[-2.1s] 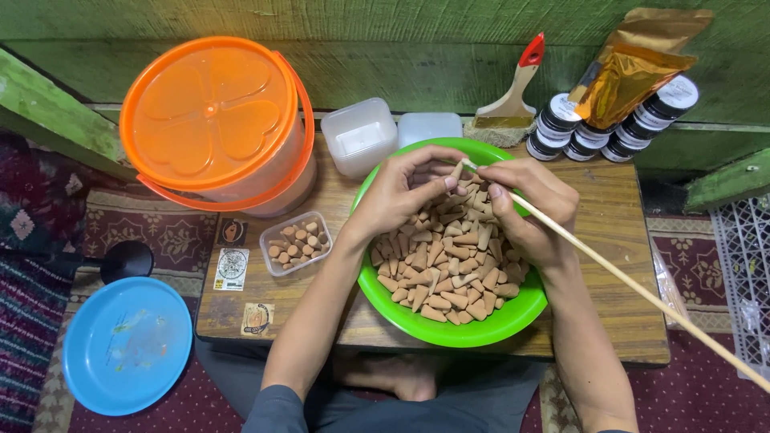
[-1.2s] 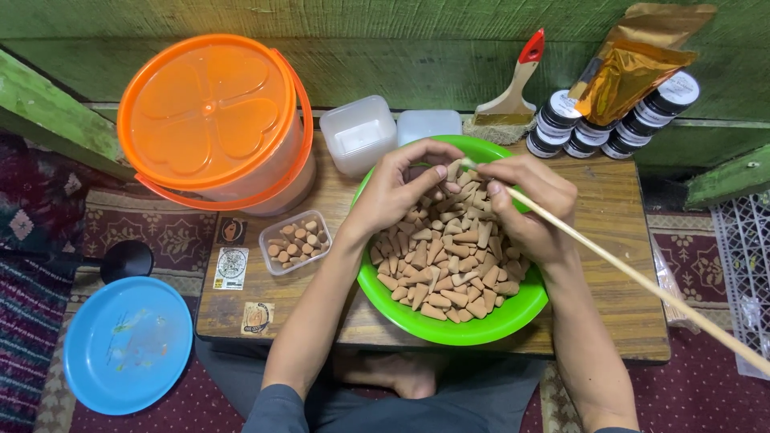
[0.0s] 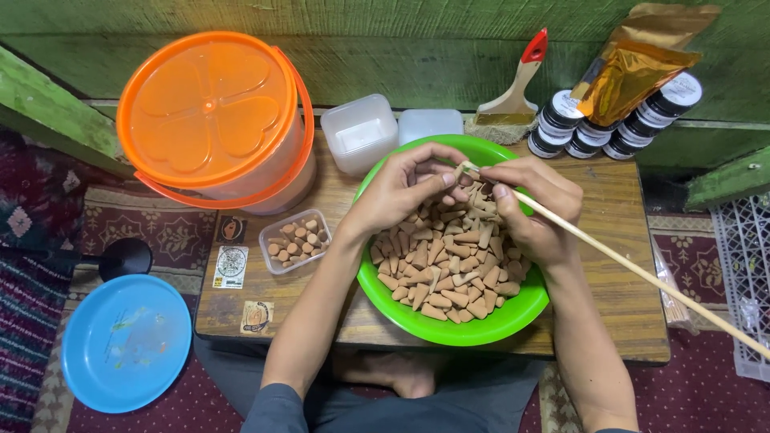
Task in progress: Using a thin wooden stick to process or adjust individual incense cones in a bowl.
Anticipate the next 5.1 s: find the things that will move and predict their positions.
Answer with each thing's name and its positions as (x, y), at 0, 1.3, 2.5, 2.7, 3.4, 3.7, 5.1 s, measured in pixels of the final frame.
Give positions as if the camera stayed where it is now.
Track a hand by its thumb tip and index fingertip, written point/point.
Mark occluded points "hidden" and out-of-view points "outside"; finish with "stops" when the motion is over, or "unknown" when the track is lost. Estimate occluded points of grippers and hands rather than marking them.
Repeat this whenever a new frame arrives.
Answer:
right hand: (496, 181)/(481, 174) (494, 185)/(476, 178) (479, 190)/(464, 185) (483, 189)/(468, 185) (480, 191)/(467, 187) (482, 192)/(467, 189) (492, 185)/(475, 179)

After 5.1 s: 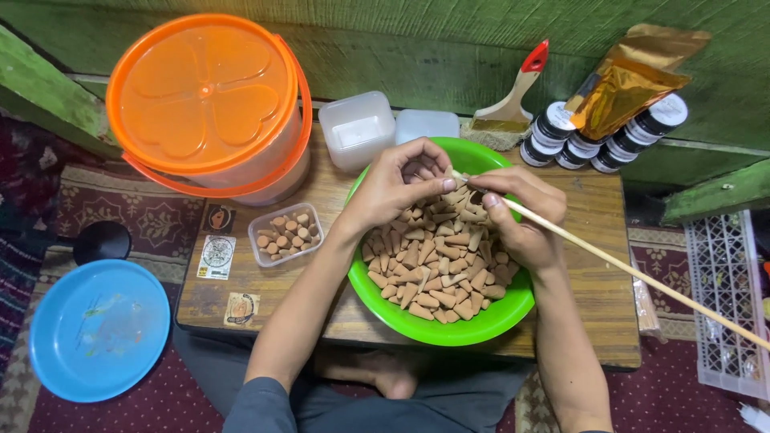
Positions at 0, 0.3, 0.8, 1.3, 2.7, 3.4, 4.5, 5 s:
long thin wooden stick: (621, 266) (637, 264) (636, 261) (619, 267) (586, 255) (603, 254) (601, 253) (607, 266)
left hand: (454, 188)/(449, 167) (452, 188)/(447, 168) (454, 185)/(448, 165) (452, 184)/(450, 163) (446, 173)/(452, 151) (446, 177)/(452, 156) (443, 183)/(452, 154) (437, 186)/(455, 159)
right hand: (486, 189)/(469, 182) (484, 193)/(468, 189) (486, 190)/(472, 183) (486, 187)/(474, 179) (479, 186)/(467, 181) (480, 189)/(465, 186) (474, 195)/(460, 195) (489, 179)/(478, 173)

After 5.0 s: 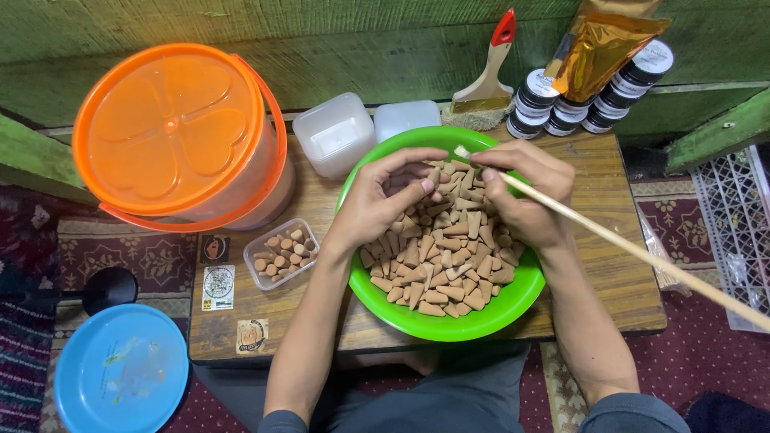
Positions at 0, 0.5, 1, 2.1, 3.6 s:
long thin wooden stick: (623, 242) (610, 224) (607, 231) (610, 243) (600, 236)
right hand: (484, 168)/(472, 164) (470, 190)/(456, 191) (471, 186)/(458, 184) (476, 179)/(460, 175) (464, 195)/(450, 194)

